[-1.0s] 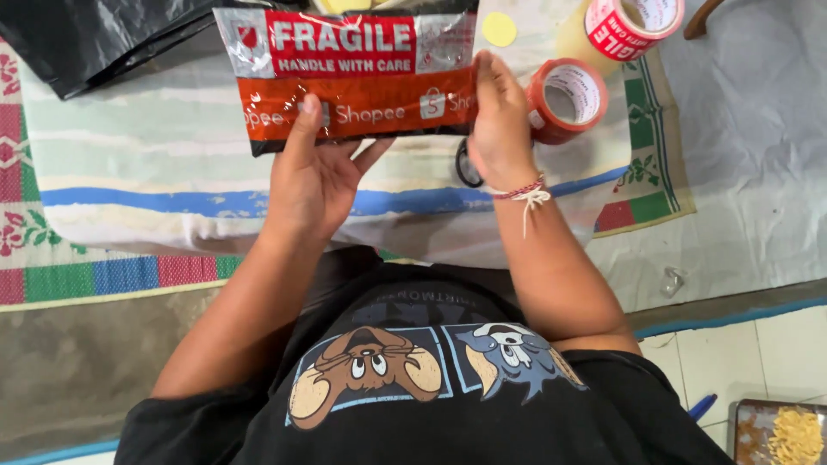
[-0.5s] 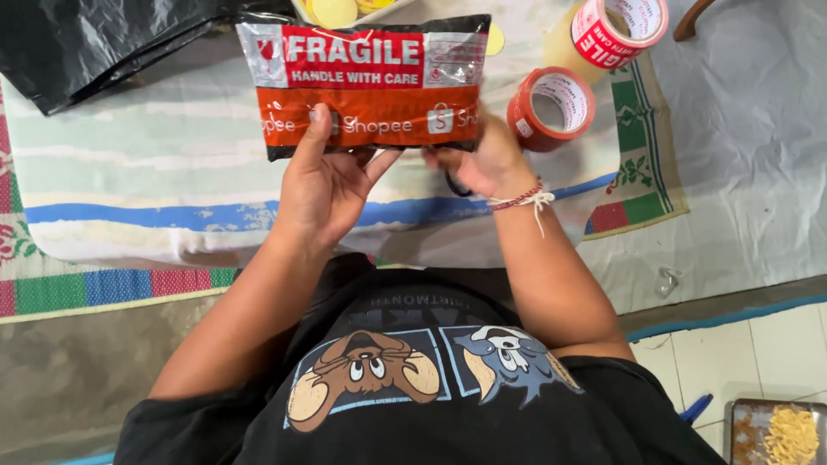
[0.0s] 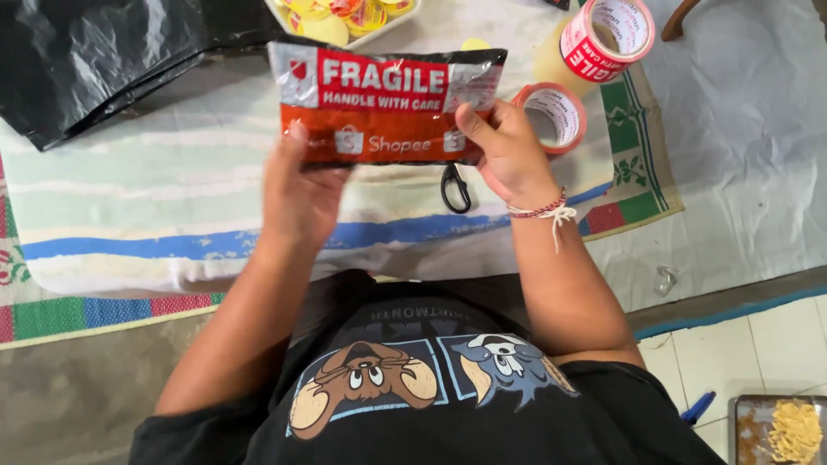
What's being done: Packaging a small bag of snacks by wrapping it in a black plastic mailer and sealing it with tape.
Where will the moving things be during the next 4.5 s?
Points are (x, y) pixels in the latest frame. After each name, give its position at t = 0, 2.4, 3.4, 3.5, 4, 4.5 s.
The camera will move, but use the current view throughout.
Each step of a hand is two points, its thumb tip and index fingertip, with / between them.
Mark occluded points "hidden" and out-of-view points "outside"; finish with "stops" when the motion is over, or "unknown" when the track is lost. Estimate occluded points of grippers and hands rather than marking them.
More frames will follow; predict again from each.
parcel with Fragile and Shopee tape: (385, 106) hidden outside stops
black plastic mailer sheet: (123, 54) (123, 54) (113, 52) (147, 59) (213, 117) (232, 132)
black-handled scissors: (456, 176) (456, 176) (454, 139) (462, 100) stops
left hand: (295, 124)/(314, 104) (344, 42)/(337, 19) (206, 39)/(205, 51) (241, 80)/(245, 81) (307, 188)/(308, 182) (307, 179)/(305, 188)

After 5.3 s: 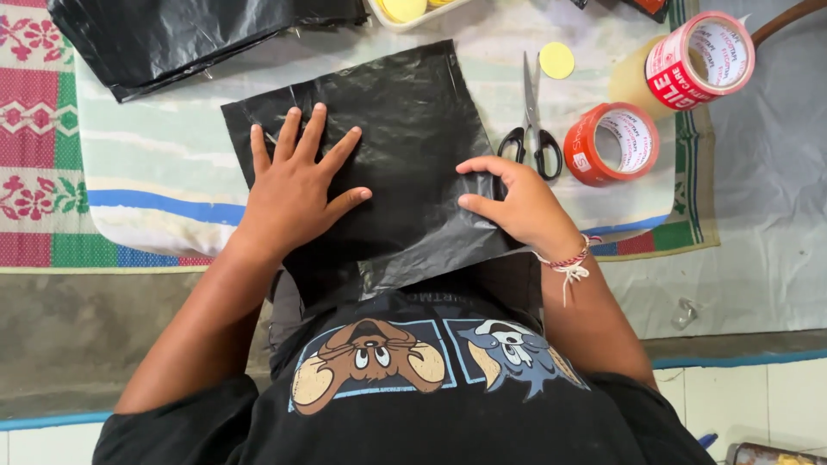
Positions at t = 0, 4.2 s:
black plastic mailer sheet: (375, 174) (392, 138)
right hand: (462, 197)/(458, 170) (580, 131)/(592, 100)

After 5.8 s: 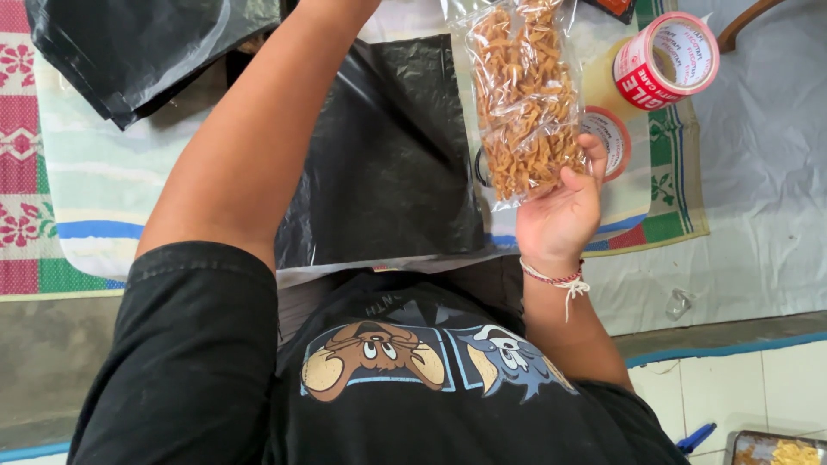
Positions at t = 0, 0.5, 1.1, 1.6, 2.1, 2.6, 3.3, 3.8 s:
black plastic mailer sheet: (372, 155) (372, 155) (363, 137) (365, 133) (362, 138) (338, 144) stops
clear bag of snacks: (523, 101) (528, 107) (548, 99) (487, 96) (513, 85) (364, 187) (350, 192) (355, 189)
right hand: (566, 172)/(588, 143) (569, 177)/(591, 148) (575, 178)/(598, 145) (523, 147)/(535, 110) (536, 121)/(565, 78) (433, 209)/(408, 214) (422, 169)/(418, 134) (402, 156)/(433, 103)

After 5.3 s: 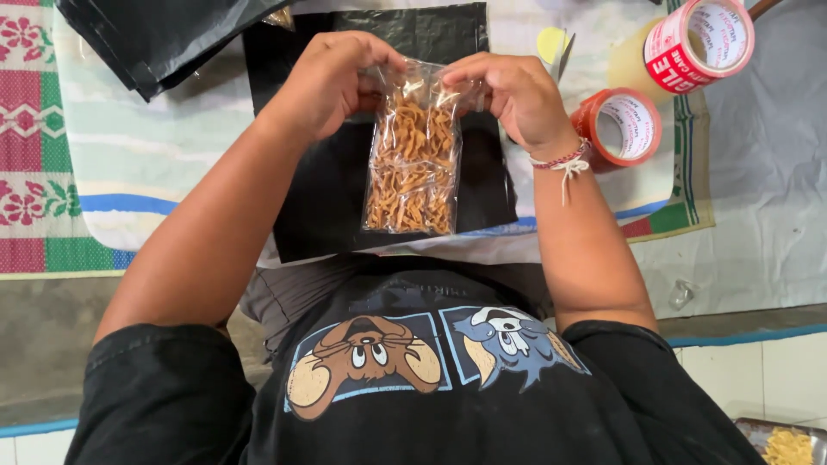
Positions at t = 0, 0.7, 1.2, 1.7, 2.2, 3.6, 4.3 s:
red and white Fragile tape roll: (699, 44) (699, 44) (706, 33) (669, 91) (760, 57) (760, 57) hidden
clear tape roll: (636, 67) (636, 67) (636, 67) (636, 67) (664, 50) (666, 150) (655, 166)
left hand: (373, 58)/(399, 70) (392, 67)/(393, 57) (414, 53)/(413, 18) (485, 50)/(500, 20) (574, 154)/(574, 121) (588, 111)/(615, 43) (572, 176)/(572, 174)
right hand: (486, 74)/(451, 79) (584, 33)/(580, 24) (671, 66)/(681, 64) (611, 151)/(625, 136) (675, 110)/(656, 91) (683, 191)/(665, 181) (665, 197)/(648, 188)

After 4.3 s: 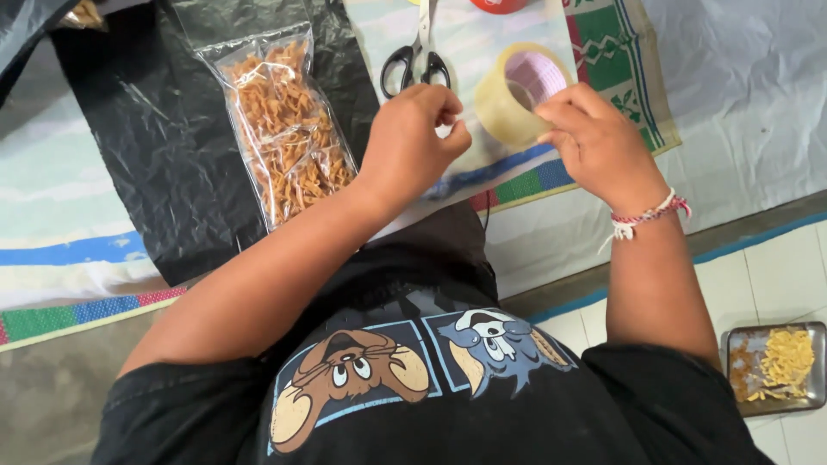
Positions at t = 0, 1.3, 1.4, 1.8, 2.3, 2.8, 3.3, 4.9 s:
clear tape roll: (523, 93) (540, 69) (541, 72) (543, 85) stops
black-handled scissors: (420, 54) (420, 54) (420, 54) (420, 54) (429, 71) (481, 67) (481, 179) hidden
strip of clear tape: hidden (468, 163) (472, 163) (473, 180) (465, 183) (461, 173) (454, 187) (463, 177)
left hand: (454, 125)/(452, 123) (433, 208)/(422, 223) (431, 204)/(418, 220) (444, 218)/(432, 228) (426, 219)/(425, 212) (429, 203)/(428, 206) (425, 216)/(424, 218) (419, 216)/(421, 210)
right hand: (561, 126)/(539, 120) (493, 124)/(567, 108) (510, 133)/(564, 110) (442, 40)/(466, 46) (419, 93)/(468, 97) (505, 92)/(519, 85) (538, 160)/(512, 157) unknown

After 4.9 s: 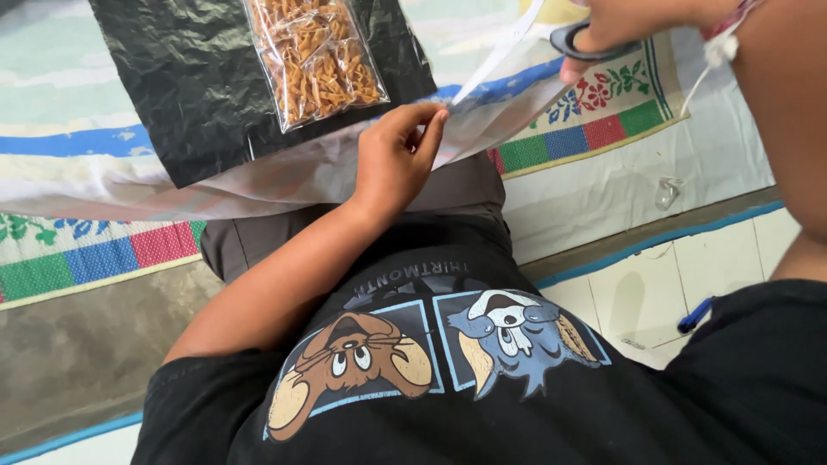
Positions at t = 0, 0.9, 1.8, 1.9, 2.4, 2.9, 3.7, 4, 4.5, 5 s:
clear bag of snacks: (314, 45) (314, 45) (314, 45) (314, 45) (332, 52) (331, 64) (316, 64) (319, 70) stops
strip of clear tape: (488, 67) (403, 112) (319, 39) (307, 9) hidden hidden outside outside outside outside
left hand: (440, 114)/(443, 109) (360, 140)/(360, 115) (300, 74)/(302, 33) (293, 39)/outside outside outside outside outside outside outside

